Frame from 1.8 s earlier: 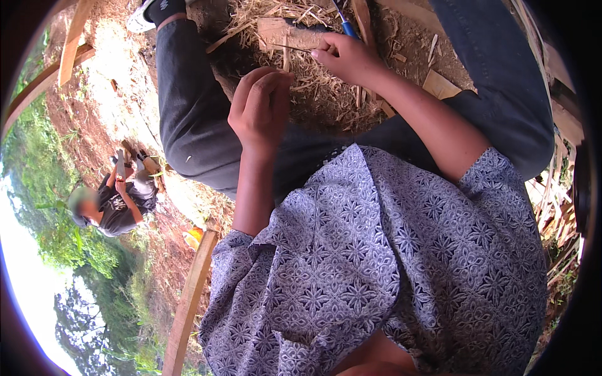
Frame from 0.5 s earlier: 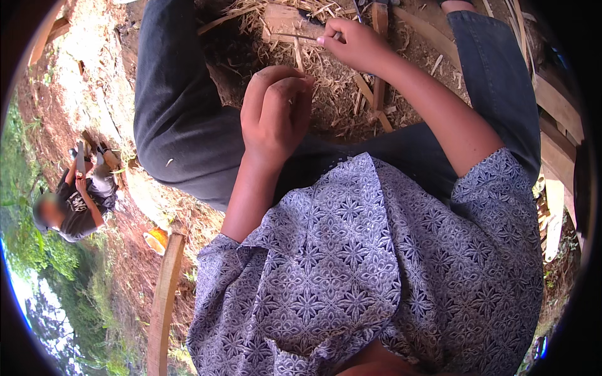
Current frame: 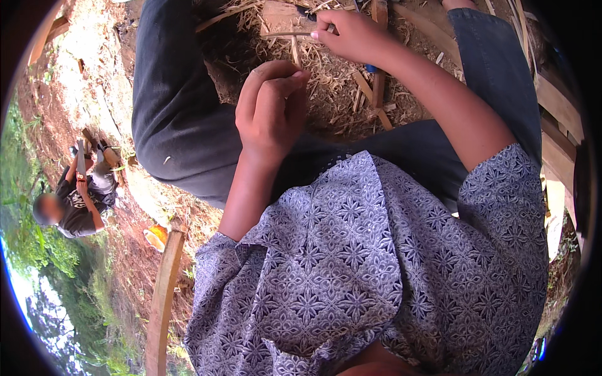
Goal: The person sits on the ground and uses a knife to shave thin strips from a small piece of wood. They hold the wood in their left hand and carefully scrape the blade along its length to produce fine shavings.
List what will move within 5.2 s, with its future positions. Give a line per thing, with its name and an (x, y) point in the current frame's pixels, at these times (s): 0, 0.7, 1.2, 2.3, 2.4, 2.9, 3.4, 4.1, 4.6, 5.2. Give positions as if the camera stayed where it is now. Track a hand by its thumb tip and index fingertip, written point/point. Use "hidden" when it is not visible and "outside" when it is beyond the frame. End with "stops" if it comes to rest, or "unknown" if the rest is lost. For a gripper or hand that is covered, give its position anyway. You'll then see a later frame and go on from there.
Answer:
small carving knife: (303, 34) (304, 37) (308, 50) (312, 46) (321, 60) (312, 37) (307, 42) (308, 49) (307, 38) (301, 46)
thin pale wooden stick: (297, 58) (292, 57) (292, 58) (304, 60) (302, 56) (305, 60) (308, 63) (298, 61) (281, 56) (293, 56)
left hand: (303, 76)/(300, 79) (297, 73)/(291, 76) (292, 72)/(289, 72) (311, 88)/(318, 78) (311, 87)/(318, 77) (315, 83)/(315, 81) (318, 85)/(320, 81) (302, 75)/(298, 78) (274, 66)/(269, 68) (289, 71)/(282, 74)
right hand: (317, 33)/(330, 33) (319, 39)/(333, 38) (325, 53)/(335, 55) (323, 49)/(335, 50) (331, 60)/(340, 61) (324, 41)/(335, 40) (319, 42)/(330, 42) (323, 50)/(335, 50) (320, 37)/(329, 38) (313, 45)/(325, 44)

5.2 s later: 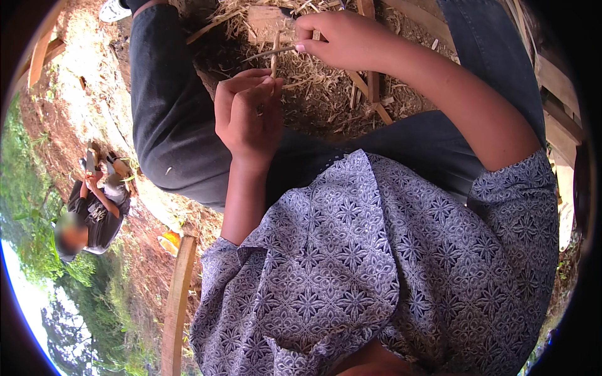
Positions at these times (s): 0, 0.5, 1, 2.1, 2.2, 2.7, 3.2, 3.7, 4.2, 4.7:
small carving knife: (286, 49) (302, 36) (297, 38) (302, 38) (305, 48) (288, 30) (294, 29) (300, 47) (287, 40) (300, 45)
thin pale wooden stick: (275, 62) (287, 63) (300, 66) (289, 64) (288, 64) (286, 63) (288, 62) (285, 65) (291, 66) (284, 67)
left hand: (273, 77)/(265, 82) (302, 83)/(296, 85) (315, 102)/(322, 89) (303, 95)/(306, 85) (304, 97)/(305, 85) (303, 88)/(300, 85) (306, 90)/(304, 84) (303, 86)/(295, 88) (311, 85)/(300, 91) (303, 84)/(291, 90)
right hand: (298, 47)/(311, 44) (313, 41)/(324, 41) (307, 39)/(318, 37) (312, 39)/(324, 38) (315, 48)/(328, 46) (299, 32)/(309, 30) (305, 29)/(317, 28) (312, 46)/(326, 43) (298, 39)/(311, 35) (311, 45)/(325, 42)

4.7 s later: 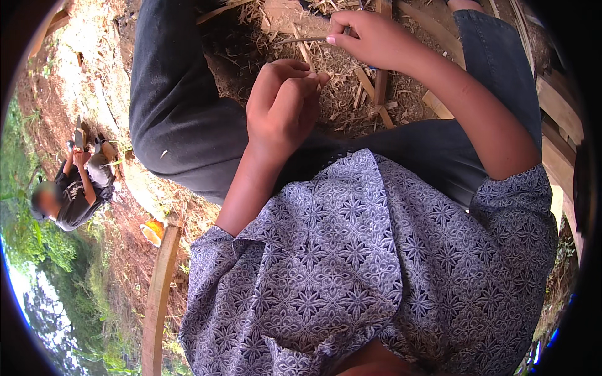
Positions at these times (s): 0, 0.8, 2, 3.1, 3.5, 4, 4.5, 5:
small carving knife: (317, 39) (319, 36) (310, 30) (318, 28) (311, 32) (322, 40) (312, 27) (317, 36)
left hand: (322, 76)/(312, 80) (323, 77)/(315, 80) (327, 82)/(321, 83) (322, 81)/(318, 80) (319, 82)/(322, 79) stops
right hand: (329, 40)/(342, 39) (330, 38)/(341, 37) (321, 31)/(332, 29) (329, 32)/(338, 33) (322, 34)/(333, 33) (333, 42)/(345, 42) (324, 27)/(333, 28) (327, 38)/(339, 38)

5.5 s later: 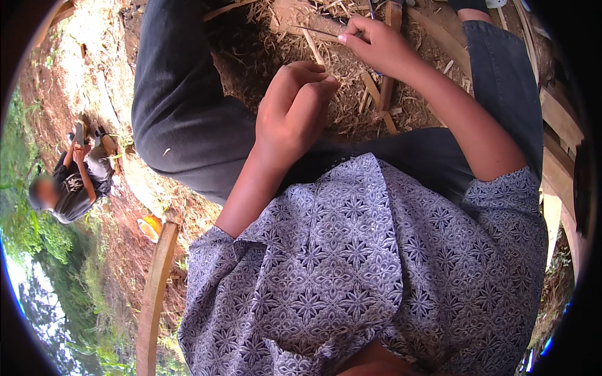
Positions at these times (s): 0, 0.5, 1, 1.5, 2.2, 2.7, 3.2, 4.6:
small carving knife: (330, 35) (322, 26) (326, 37) (331, 30) (332, 21) (322, 30) (331, 38) (329, 37)
right hand: (340, 39)/(351, 40) (330, 31)/(340, 30) (337, 39)/(347, 40) (339, 34)/(349, 38) (339, 29)/(349, 33) (331, 33)/(344, 34) (342, 41)/(356, 44) (339, 38)/(351, 39)

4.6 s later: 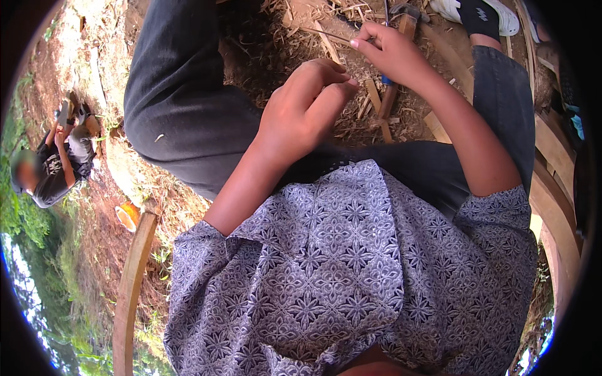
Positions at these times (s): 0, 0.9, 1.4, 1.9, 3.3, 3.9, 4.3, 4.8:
small carving knife: (341, 39) (337, 34) (342, 40) (337, 27) (336, 32) (342, 38) (336, 28) (338, 34)
left hand: (337, 93)/(350, 87) (340, 95)/(353, 90) (338, 97)/(352, 88) (341, 99)/(355, 89) (342, 104)/(356, 95) (345, 99)/(353, 92) (345, 97)/(354, 88) (341, 99)/(356, 94)
right hand: (352, 42)/(363, 45) (347, 38)/(358, 40) (353, 40)/(363, 45) (347, 31)/(357, 33) (346, 35)/(358, 37) (353, 44)/(365, 46) (346, 35)/(357, 36) (347, 38)/(356, 38)

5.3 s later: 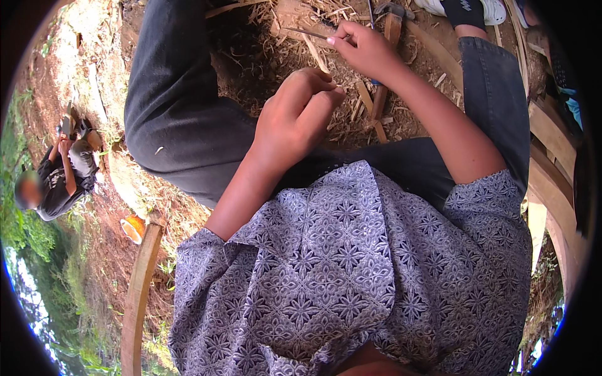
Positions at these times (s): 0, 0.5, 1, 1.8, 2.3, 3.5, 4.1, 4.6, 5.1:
small carving knife: (320, 37) (316, 36) (324, 41) (321, 38) (332, 38) (321, 35) (319, 38) (328, 37) (314, 31)
left hand: (325, 99)/(338, 94) (322, 101)/(337, 95) (325, 99)/(338, 93) (322, 97)/(337, 91) (325, 97)/(330, 88) (320, 96)/(331, 90) (324, 103)/(329, 94) stops

